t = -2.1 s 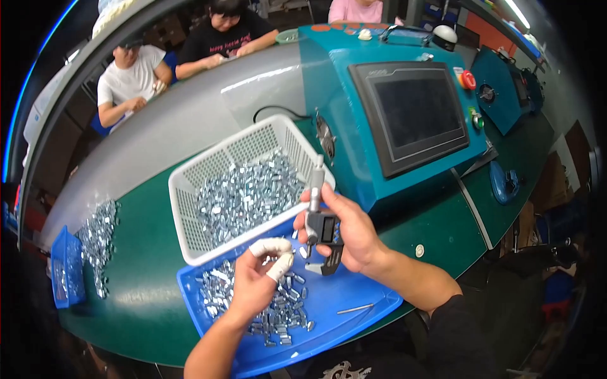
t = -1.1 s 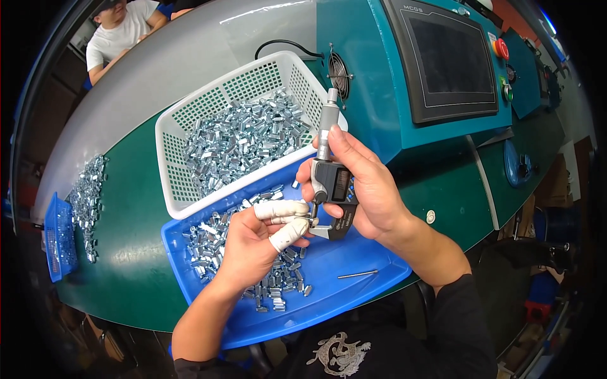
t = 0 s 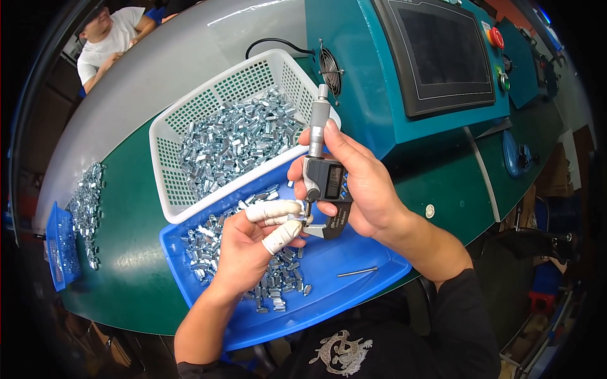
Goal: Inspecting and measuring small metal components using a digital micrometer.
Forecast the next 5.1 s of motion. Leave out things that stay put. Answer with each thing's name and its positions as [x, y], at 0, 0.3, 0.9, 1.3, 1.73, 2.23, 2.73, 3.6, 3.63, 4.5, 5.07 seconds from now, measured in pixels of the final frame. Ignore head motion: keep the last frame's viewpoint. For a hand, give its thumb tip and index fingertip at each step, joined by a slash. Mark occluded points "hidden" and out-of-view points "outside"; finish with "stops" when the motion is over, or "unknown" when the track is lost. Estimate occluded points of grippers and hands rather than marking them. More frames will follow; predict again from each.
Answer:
small silver metal part: hidden hidden hidden hidden [301, 205] [302, 214] [305, 217] [302, 217] [301, 218] hidden hidden
small silver metal part: [290, 184] [290, 184] [290, 184] [290, 184] [290, 184] [290, 184] [290, 184] [290, 184] [290, 184] [290, 195] [290, 201]
left hand: [297, 227]/[299, 203] [295, 225]/[297, 205] [290, 221]/[290, 205] [285, 205]/[280, 189] [300, 214]/[292, 206] [294, 215]/[297, 201] [299, 221]/[299, 205] [295, 223]/[296, 205] [295, 223]/[296, 206] [292, 209]/[294, 199] [290, 212]/[287, 199]

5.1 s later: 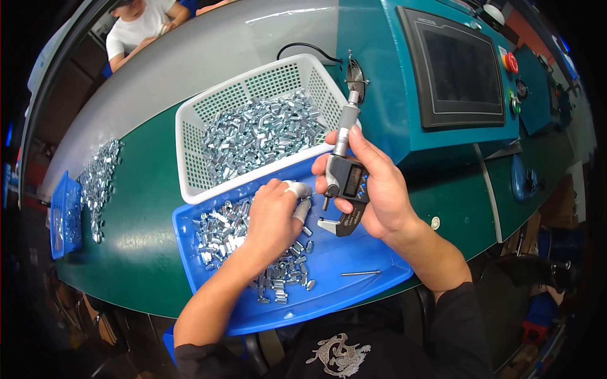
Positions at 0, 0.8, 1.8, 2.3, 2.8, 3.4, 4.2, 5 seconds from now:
small silver metal part: [305, 197] [315, 207] [316, 209] [279, 175] hidden hidden hidden hidden
small silver metal part: hidden hidden hidden hidden hidden [302, 198] [315, 206] hidden
left hand: [305, 207]/[304, 195] [305, 211]/[307, 197] [307, 214]/[310, 198] [272, 183]/[271, 168] [292, 238]/[303, 229] [294, 202]/[300, 188] [307, 214]/[310, 198] [246, 166]/[221, 138]

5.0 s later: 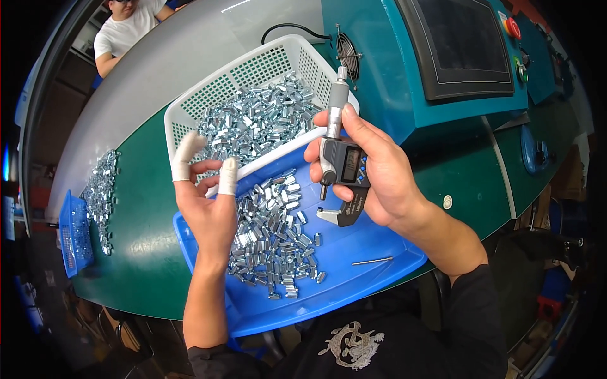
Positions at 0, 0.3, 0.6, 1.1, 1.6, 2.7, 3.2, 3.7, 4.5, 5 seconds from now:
digital micrometer: [343, 161] [343, 162] [352, 157] [358, 154] [349, 156] [340, 161] stops
small silver metal part: hidden hidden hidden hidden [325, 198] [313, 203] hidden hidden hidden hidden
left hand: [237, 162]/[207, 136] [307, 223]/[293, 215] [310, 215]/[300, 208] [310, 212]/[314, 199] [316, 203]/[323, 188] [308, 212]/[311, 191] [247, 165]/[233, 142] [293, 214]/[300, 200] [304, 209]/[308, 190] [307, 210]/[311, 191]

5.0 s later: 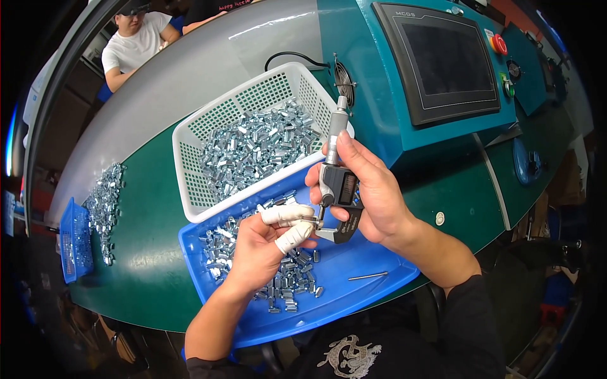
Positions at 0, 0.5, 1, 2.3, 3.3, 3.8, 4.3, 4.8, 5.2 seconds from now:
digital micrometer: [338, 184] [338, 182] [348, 179] [341, 179] [341, 182] [338, 181] [334, 190] [328, 193] [329, 196]
left hand: [307, 228]/[311, 210] [308, 224]/[310, 210] [311, 226]/[304, 210] [308, 225]/[302, 215] [308, 227]/[313, 209] [307, 225]/[312, 207] [237, 185]/[206, 158] [297, 260]/[293, 245] [297, 256]/[295, 244]
right hand: [349, 133]/[325, 152] [349, 131]/[322, 145] [358, 133]/[332, 144] [353, 129]/[322, 143] [355, 134]/[327, 144] [351, 132]/[325, 146] [346, 142]/[314, 157] [334, 147]/[308, 164] [333, 151]/[310, 167]

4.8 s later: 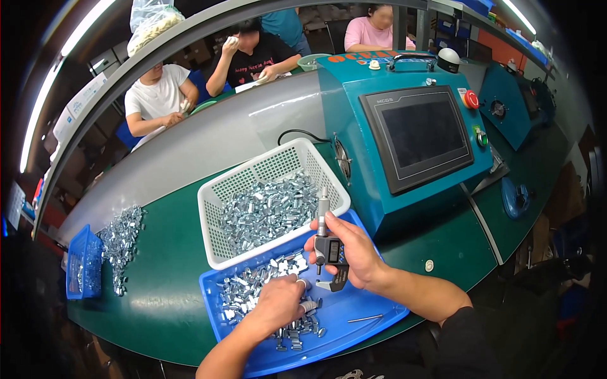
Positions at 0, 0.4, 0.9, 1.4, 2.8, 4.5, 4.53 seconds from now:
digital micrometer: [328, 249] [329, 252] [338, 253] [341, 247] [335, 248] stops
left hand: [303, 306]/[299, 294] [302, 303]/[301, 293] [305, 304]/[307, 293] [319, 276]/[321, 263] [313, 284]/[314, 269] [306, 277]/[301, 266] [311, 285]/[304, 275]
right hand: [332, 213]/[313, 227] [331, 216]/[314, 229] [339, 216]/[322, 231] [346, 209]/[327, 223] [348, 209]/[318, 219] stops

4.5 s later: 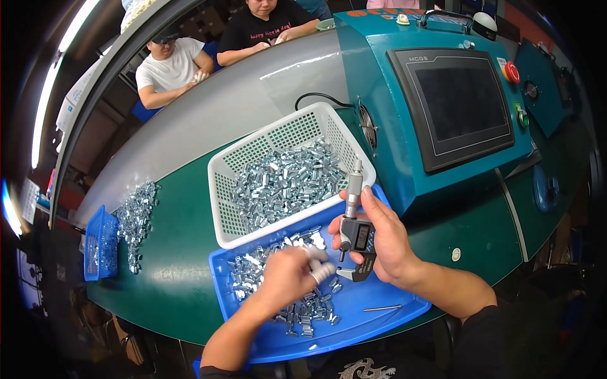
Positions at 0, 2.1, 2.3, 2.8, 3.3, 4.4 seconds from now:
left hand: [327, 268]/[320, 256] [331, 262]/[332, 254] [332, 260]/[335, 251] unknown
right hand: [370, 189]/[341, 196] [376, 188]/[345, 198] [378, 185]/[345, 194] [379, 185]/[348, 194] [372, 185]/[353, 201] [374, 186]/[347, 195]

